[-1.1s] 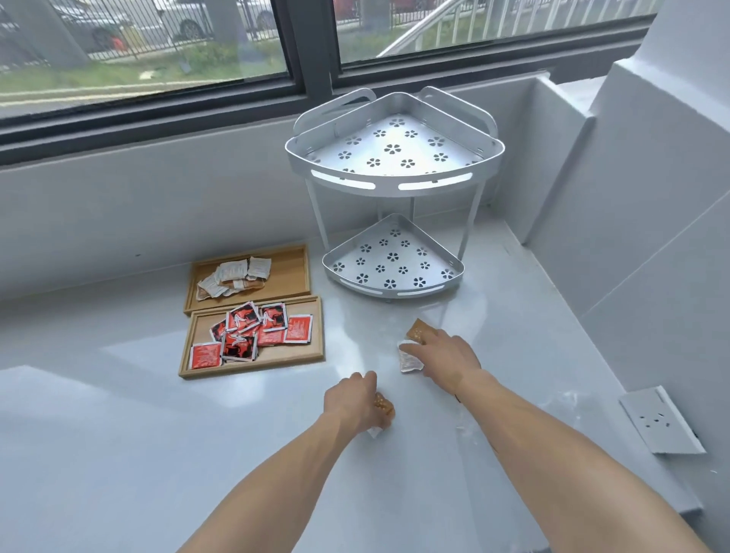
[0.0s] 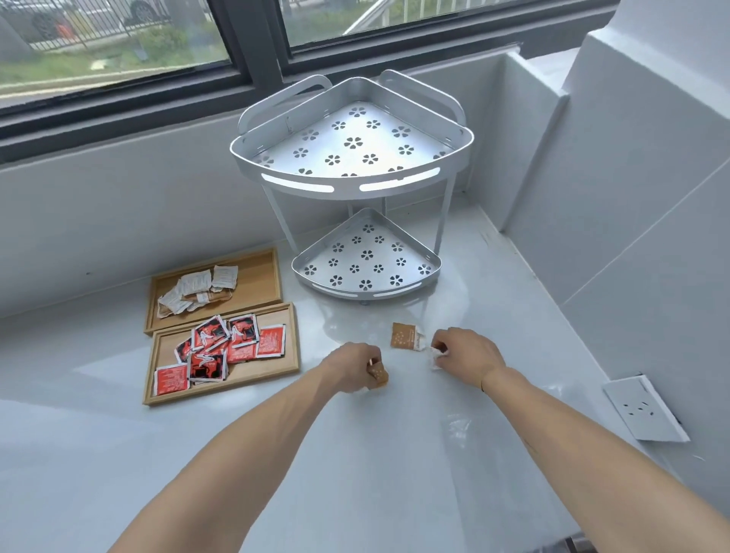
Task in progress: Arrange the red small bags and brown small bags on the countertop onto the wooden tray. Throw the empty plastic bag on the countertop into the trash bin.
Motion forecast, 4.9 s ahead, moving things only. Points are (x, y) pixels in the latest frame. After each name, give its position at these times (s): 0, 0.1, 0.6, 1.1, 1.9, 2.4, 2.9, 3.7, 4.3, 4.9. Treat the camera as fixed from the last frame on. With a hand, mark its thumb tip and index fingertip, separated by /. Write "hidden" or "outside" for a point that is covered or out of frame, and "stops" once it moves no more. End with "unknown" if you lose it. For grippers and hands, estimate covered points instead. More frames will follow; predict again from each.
small brown sachet: (378, 374) (393, 353) (407, 350) (375, 380) (218, 394) (208, 322) (232, 299) (227, 296) stops
small brown sachet with white edge: (405, 336) (407, 336) (413, 344) (379, 376) (223, 391) (213, 321) (234, 296) (229, 294) stops
small white-backed sachet: (438, 360) (448, 363) (460, 369) (428, 382) (282, 373) (261, 315) (257, 295) (250, 291) stops
left hand: (371, 375)/(373, 370) (387, 353)/(389, 351) (407, 345)/(402, 333) (368, 382)/(364, 375) (212, 404)/(208, 400) (195, 322)/(197, 317) (224, 293)/(220, 289) (220, 301)/(211, 285) (216, 406)/(220, 391) (329, 474)/(335, 446)
right hand: (442, 359)/(436, 349) (454, 361)/(447, 352) (479, 368)/(465, 361) (444, 379)/(433, 376) (281, 372)/(278, 372) (260, 306)/(253, 304) (260, 283)/(250, 282) (244, 295)/(250, 285) (264, 388)/(277, 386) (414, 509)/(423, 512)

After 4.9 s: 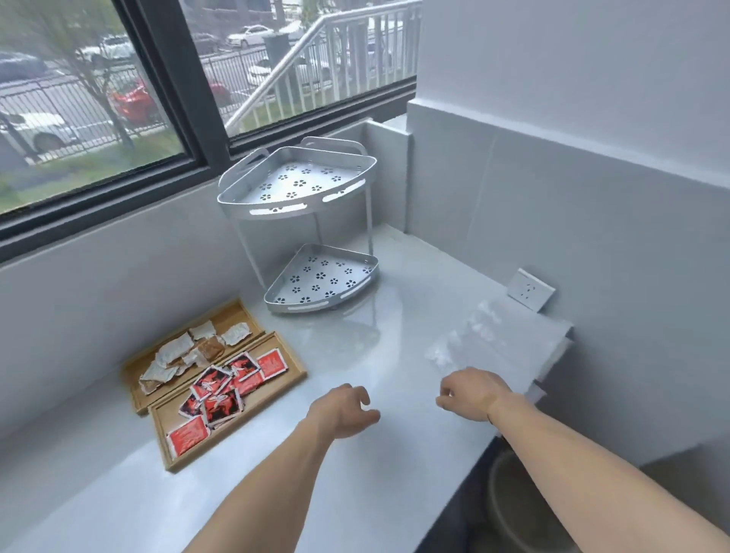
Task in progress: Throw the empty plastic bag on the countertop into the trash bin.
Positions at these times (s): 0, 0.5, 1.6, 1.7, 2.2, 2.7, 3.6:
clear plastic zip bag: (473, 363) (473, 363) (488, 389) (490, 386) (568, 412) (590, 445) (520, 494)
clear plastic bag: (516, 332) (516, 332) (511, 342) (520, 340) (615, 393) (645, 487) (546, 519)
left hand: (376, 410)/(369, 400) (472, 381)/(458, 375) (455, 354)/(455, 348) (460, 351)/(462, 352) (543, 364)/(544, 367) (570, 423)/(576, 424) (518, 489)/(517, 482)
right hand: (443, 396)/(449, 403) (562, 370)/(567, 380) (564, 349)/(557, 338) (572, 352)/(563, 346) (672, 412)/(655, 409) (703, 513)/(682, 499) (563, 521)/(565, 517)

